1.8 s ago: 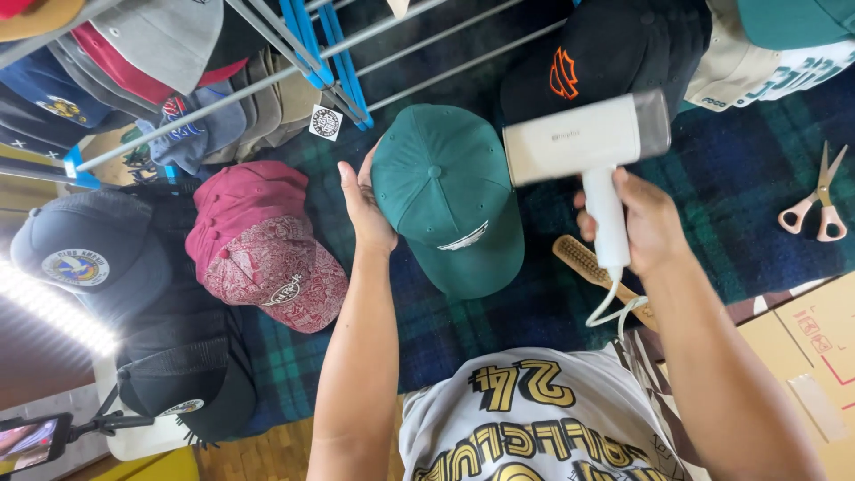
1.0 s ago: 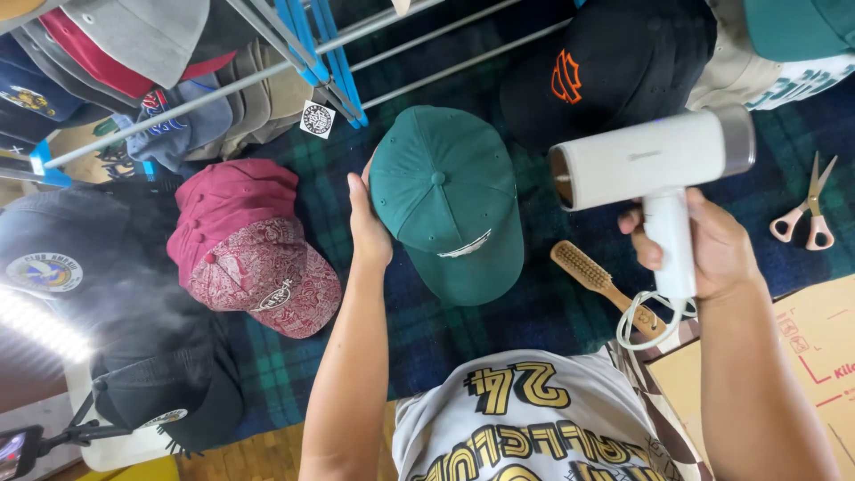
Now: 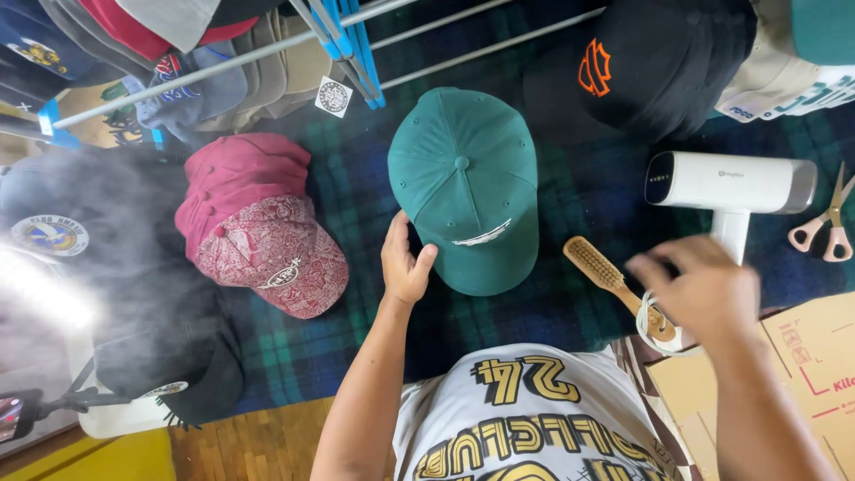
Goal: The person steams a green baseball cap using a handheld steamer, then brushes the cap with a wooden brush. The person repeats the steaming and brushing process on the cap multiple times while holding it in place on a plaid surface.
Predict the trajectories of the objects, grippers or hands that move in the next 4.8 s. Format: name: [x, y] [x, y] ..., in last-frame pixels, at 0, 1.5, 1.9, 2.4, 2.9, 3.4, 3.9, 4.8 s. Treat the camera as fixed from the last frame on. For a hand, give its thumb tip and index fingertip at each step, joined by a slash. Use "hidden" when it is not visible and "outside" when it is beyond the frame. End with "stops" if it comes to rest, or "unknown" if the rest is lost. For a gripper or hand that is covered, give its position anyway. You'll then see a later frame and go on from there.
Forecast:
wooden brush: [611, 278] [563, 189] [495, 284] [558, 233] [545, 237] [515, 273] [419, 258] [500, 153]
left hand: [432, 245]/[417, 204] [440, 243]/[417, 203] [443, 242]/[417, 202] [439, 241]/[416, 200] [440, 241]/[416, 201] [428, 251]/[412, 225] [363, 273]/[413, 236] [462, 277]/[446, 239]
right hand: [632, 261]/[656, 253] [575, 214]/[586, 183] [485, 298]/[500, 279] [571, 253]/[570, 226] [558, 253]/[563, 238] [529, 295]/[523, 279] [427, 270]/[412, 249] [538, 169]/[523, 150]

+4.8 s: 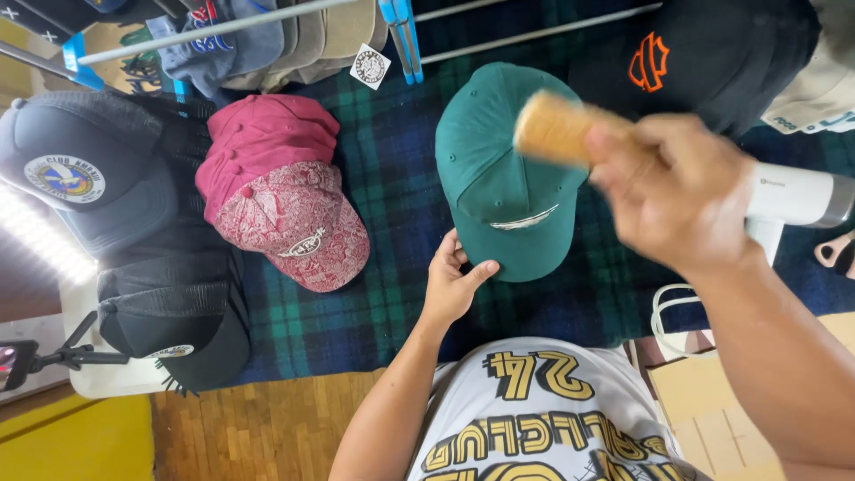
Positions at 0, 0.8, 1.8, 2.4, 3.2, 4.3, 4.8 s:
wooden brush: [568, 134] [478, 115] [596, 82] [615, 155] [553, 279] [448, 231] [501, 260]
left hand: [494, 262]/[477, 223] [494, 264]/[480, 224] [497, 261]/[482, 223] [506, 267]/[482, 221] [501, 266]/[480, 221] [410, 247]/[447, 215] [479, 264]/[452, 214]
right hand: [601, 155]/[594, 132] [512, 121]/[480, 101] [621, 84]/[607, 73] [631, 174]/[630, 148] [569, 307]/[566, 284] [478, 268]/[445, 229] [524, 298]/[500, 254]

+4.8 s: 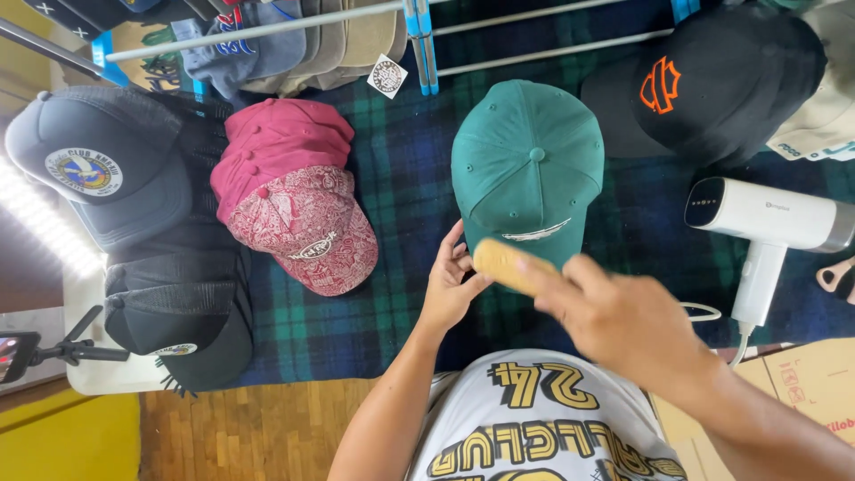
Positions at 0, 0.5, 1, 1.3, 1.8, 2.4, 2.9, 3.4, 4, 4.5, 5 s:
wooden brush: [518, 269] [509, 66] [453, 200] [499, 258] [603, 250] [650, 201] [676, 178] stops
green baseball cap with eagle logo: [528, 176] [527, 188] [528, 174] [533, 173] [528, 184] [525, 184] [536, 183] [545, 183] [540, 181] [530, 163] [535, 124]
left hand: [491, 273]/[464, 223] [494, 273]/[470, 225] [488, 272]/[470, 226] [425, 261]/[447, 212] [467, 269]/[473, 225] [435, 221]/[438, 187] [460, 106]/[501, 84] [507, 68]/[543, 60] [443, 116]/[498, 89] [444, 106]/[476, 107] [451, 53]/[468, 62]
right hand: [539, 308]/[517, 262] [530, 60]/[506, 51] [477, 240]/[443, 207] [530, 283]/[496, 259] [607, 275]/[610, 252] [629, 228]/[644, 197] [634, 154]/[608, 102] [621, 99]/[572, 51] [621, 137]/[578, 77] [613, 94]/[572, 70] [623, 18]/[566, 49]

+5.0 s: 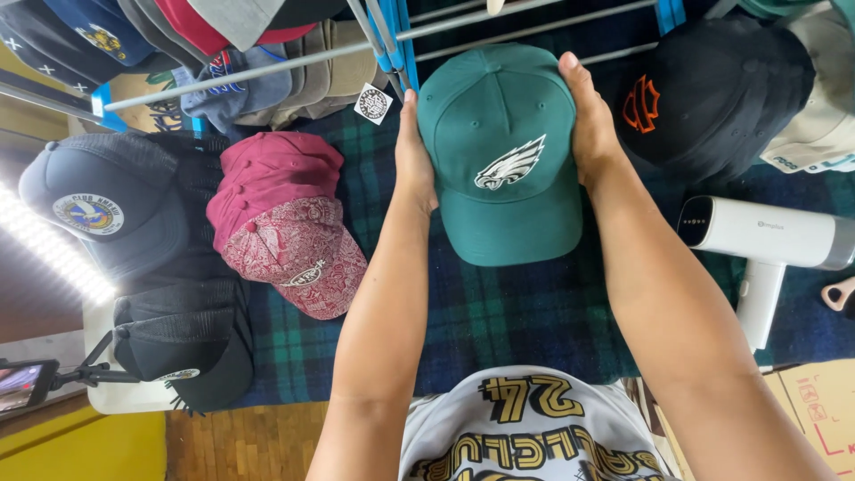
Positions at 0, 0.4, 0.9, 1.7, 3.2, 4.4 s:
green baseball cap with eagle logo: [501, 154] [506, 145] [498, 181] [499, 206] [507, 211] [504, 213]
left hand: [410, 93]/[436, 94] [410, 87]/[441, 89] [417, 111]/[430, 123] [414, 223]/[422, 208] [463, 280]/[462, 255] [410, 234]/[419, 208]
right hand: [570, 55]/[528, 80] [575, 45]/[530, 71] [566, 99]/[533, 95] [578, 207]/[582, 185] [559, 260]/[552, 243] [587, 225]/[582, 212]

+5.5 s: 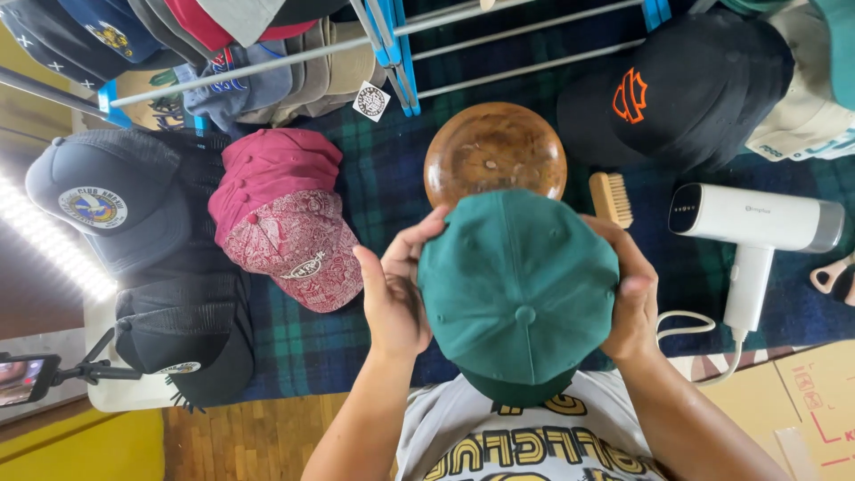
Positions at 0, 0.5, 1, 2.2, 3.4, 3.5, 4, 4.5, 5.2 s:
green baseball cap with eagle logo: [518, 294] [523, 330] [509, 325] [524, 313] [305, 260] [305, 256] [287, 240] [279, 247] [279, 247]
green baseball cap with eagle logo: [842, 51] [842, 51] [842, 51] [842, 51] [842, 51] [842, 51] [842, 51] [842, 51] outside
left hand: [355, 250]/[441, 221] [403, 321]/[460, 278] [424, 282]/[479, 265] [446, 265]/[494, 253] [346, 297]/[275, 296] [365, 282]/[278, 286] [323, 253]/[241, 260] [354, 265]/[276, 281] [459, 284]/[437, 253]
right hand: [657, 288]/[574, 225] [611, 317]/[587, 290] [593, 270]/[559, 241] [590, 255]/[585, 249] [456, 316]/[456, 296] [456, 319]/[456, 302] [453, 321]/[453, 308] [469, 321]/[469, 306] outside

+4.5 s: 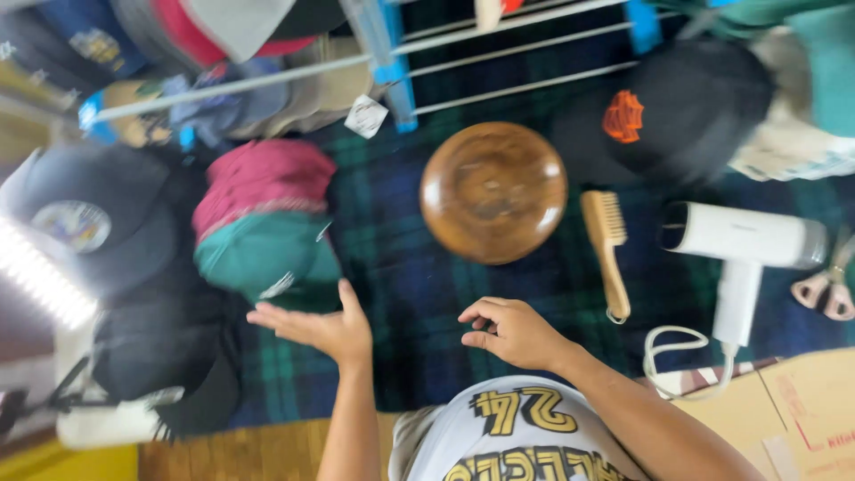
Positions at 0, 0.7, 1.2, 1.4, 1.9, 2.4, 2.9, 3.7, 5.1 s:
green baseball cap with eagle logo: [824, 69] outside outside outside [619, 268] [606, 279] [674, 220] [476, 186] [486, 213]
left hand: [344, 284]/[263, 304] [451, 300]/[428, 269] [451, 297]/[428, 266] [453, 299]/[431, 265] [544, 346]/[558, 297] [614, 329]/[609, 309] [519, 222]/[498, 166] [380, 165]/[389, 130] [362, 193]/[417, 116]
right hand: [463, 337]/[462, 322] outside outside outside [725, 244]/[699, 204] [635, 404]/[655, 318] [740, 271]/[743, 230] [564, 259]/[511, 237] [597, 206]/[543, 103]

